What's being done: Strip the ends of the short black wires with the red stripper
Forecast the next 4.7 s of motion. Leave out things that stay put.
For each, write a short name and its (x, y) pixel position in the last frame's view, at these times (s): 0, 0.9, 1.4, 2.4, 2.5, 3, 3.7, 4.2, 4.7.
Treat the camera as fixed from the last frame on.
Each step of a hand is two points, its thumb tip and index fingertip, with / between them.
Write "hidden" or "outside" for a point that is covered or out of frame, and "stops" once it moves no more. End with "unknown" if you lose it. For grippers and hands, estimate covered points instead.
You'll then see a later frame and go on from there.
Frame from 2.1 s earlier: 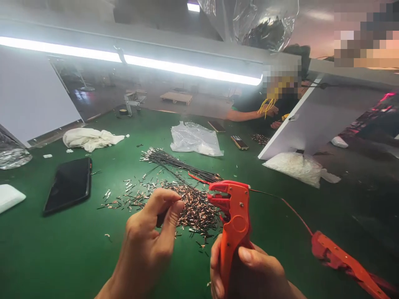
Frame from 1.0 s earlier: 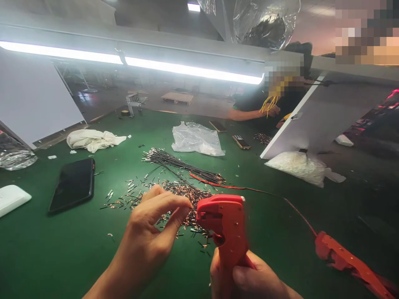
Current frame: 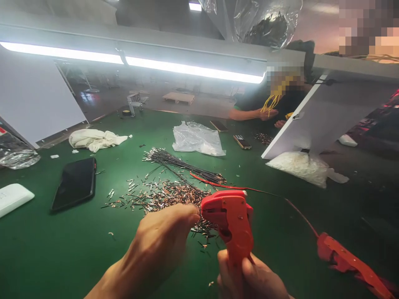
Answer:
red wire stripper: (237, 237) (227, 242) (235, 236) (228, 242) (233, 233) (232, 238) (231, 245) (229, 248) (231, 242)
short black wire: (200, 215) (191, 218) (191, 210) (190, 213) (185, 213) (191, 211) (190, 222) (188, 223) (190, 216)
left hand: (188, 217)/(199, 213) (179, 212)/(186, 230) (186, 211)/(191, 212) (180, 209)/(185, 225) (175, 208)/(180, 226) (183, 211)/(183, 224) (183, 218)/(184, 236) (182, 219)/(183, 239) (183, 214)/(189, 222)
right hand: (241, 259)/(225, 266) (231, 270)/(212, 266) (238, 262)/(219, 268) (235, 268)/(215, 282) (239, 257)/(220, 280) (235, 267)/(221, 287) (238, 281)/(216, 282) (234, 280)/(201, 264) (227, 267)/(219, 276)

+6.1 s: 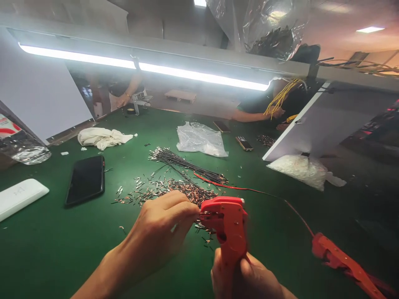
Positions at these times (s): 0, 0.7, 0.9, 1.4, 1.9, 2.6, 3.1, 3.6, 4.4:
red wire stripper: (233, 239) (232, 246) (237, 244) (234, 237) (240, 233) (231, 243) stops
short black wire: (200, 213) (198, 221) (193, 217) (192, 214) (191, 208) (195, 217) (196, 211) (197, 217) (197, 221)
left hand: (195, 212)/(201, 219) (191, 213)/(194, 227) (190, 217)/(194, 218) (185, 210)/(190, 221) (184, 211)/(191, 214) (190, 214)/(195, 224) (191, 211)/(195, 219) (192, 215)/(196, 225) (190, 218)/(195, 229)
right hand: (237, 264)/(216, 262) (223, 258)/(226, 270) (236, 269)/(230, 282) (236, 264)/(216, 262) (239, 257)/(221, 268) (234, 278)/(222, 289) (236, 277)/(224, 289) (235, 280)/(225, 291) (238, 279)/(222, 278)

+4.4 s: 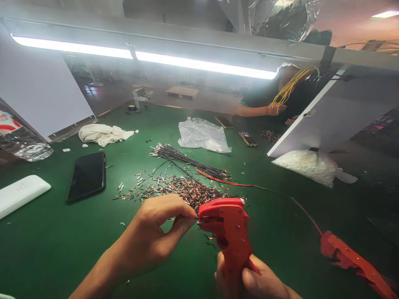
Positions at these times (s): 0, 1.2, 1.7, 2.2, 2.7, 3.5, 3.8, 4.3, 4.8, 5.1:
red wire stripper: (234, 242) (233, 243) (235, 242) (234, 244) (232, 245) (256, 210) (222, 227) (210, 254) (217, 250) (217, 250)
short black wire: (198, 218) (194, 221) (191, 217) (194, 221) (192, 222) (187, 204) (181, 196) (205, 220) (220, 231) (217, 230)
left hand: (191, 216)/(196, 227) (187, 220)/(191, 230) (187, 215)/(188, 227) (187, 219)/(191, 234) (186, 220)/(189, 233) (182, 203)/(186, 210) (178, 198)/(181, 202) (197, 222)/(205, 231) (212, 240)/(216, 249) (206, 240)/(213, 255)
right hand: (242, 280)/(225, 277) (242, 277)/(218, 294) (241, 277)/(213, 276) (245, 278)/(213, 275) (223, 252)/(215, 266) (248, 227)/(231, 226) (227, 238)/(231, 227) (215, 249)/(216, 226) (229, 233)/(223, 239) (224, 228)/(219, 234)

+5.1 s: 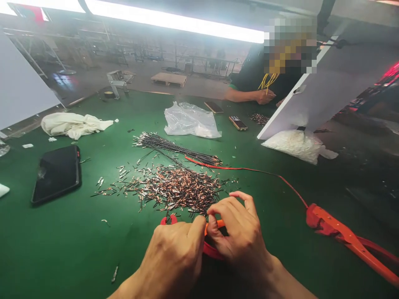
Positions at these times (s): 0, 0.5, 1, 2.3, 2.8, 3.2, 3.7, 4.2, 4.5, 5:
red wire stripper: (209, 235) (209, 235) (209, 235) (196, 204) (223, 174) (222, 177) (236, 174) (236, 181) (234, 180) (243, 181)
short black wire: (206, 217) (202, 215) (203, 224) (154, 165) (195, 165) (206, 192) (220, 197) (215, 186) (221, 205) (184, 172)
left hand: (195, 228)/(203, 242) (194, 225)/(202, 224) (198, 231)/(206, 235) (162, 171)/(161, 171) (192, 177)/(196, 169) (202, 197)/(205, 186) (209, 206)/(220, 192) (228, 216)/(219, 189) (214, 217)/(220, 205) (178, 181)/(185, 176)
right hand: (214, 213)/(209, 220) (217, 200)/(211, 203) (215, 199)/(208, 199) (217, 228)/(210, 209) (223, 198)/(213, 198) (224, 201)/(211, 202) (246, 193)/(230, 210) (228, 226)/(212, 194) (234, 231)/(219, 179) (247, 237)/(224, 190)

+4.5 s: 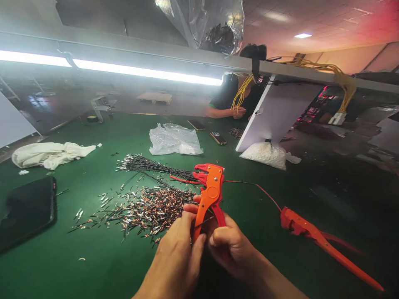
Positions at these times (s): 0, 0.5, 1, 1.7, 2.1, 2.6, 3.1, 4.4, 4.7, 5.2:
red wire stripper: (211, 197) (215, 199) (207, 213) (202, 213) (197, 219) (197, 219) (212, 202) (216, 215) (213, 222) (208, 225)
short black wire: (203, 222) (165, 195) (162, 188) (182, 215) (184, 213) (184, 212) (185, 217) (167, 198) (159, 199) (167, 199)
left hand: (197, 235)/(202, 223) (160, 205)/(167, 199) (151, 198)/(158, 192) (174, 218)/(179, 224) (180, 221)/(184, 237) (179, 223)/(184, 237) (182, 222)/(190, 228) (160, 203)/(166, 203) (151, 198)/(154, 211) (161, 199)/(164, 216)
right hand: (213, 247)/(199, 198) (223, 250)/(201, 209) (217, 262)/(192, 229) (206, 258)/(190, 225) (195, 256)/(186, 241) (194, 241)/(192, 249) (211, 219)/(200, 214) (218, 257)/(201, 240) (215, 269)/(201, 252) (211, 272)/(198, 252)

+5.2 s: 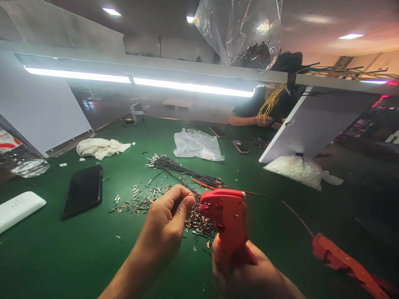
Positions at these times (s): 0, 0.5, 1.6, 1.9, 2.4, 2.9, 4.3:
short black wire: (196, 197) (196, 203) (195, 202) (195, 204) (192, 206) stops
left hand: (192, 196)/(192, 211) (192, 199)/(190, 215) (188, 204)/(191, 210) (188, 202)/(193, 211) (190, 205)/(190, 219) (190, 205)/(189, 221) (189, 204)/(189, 218)
right hand: (234, 276)/(219, 254) (231, 276)/(218, 263) (235, 258)/(225, 266) (235, 269)/(217, 271) (236, 281)/(214, 269) (234, 281)/(225, 276) (231, 276)/(217, 274)

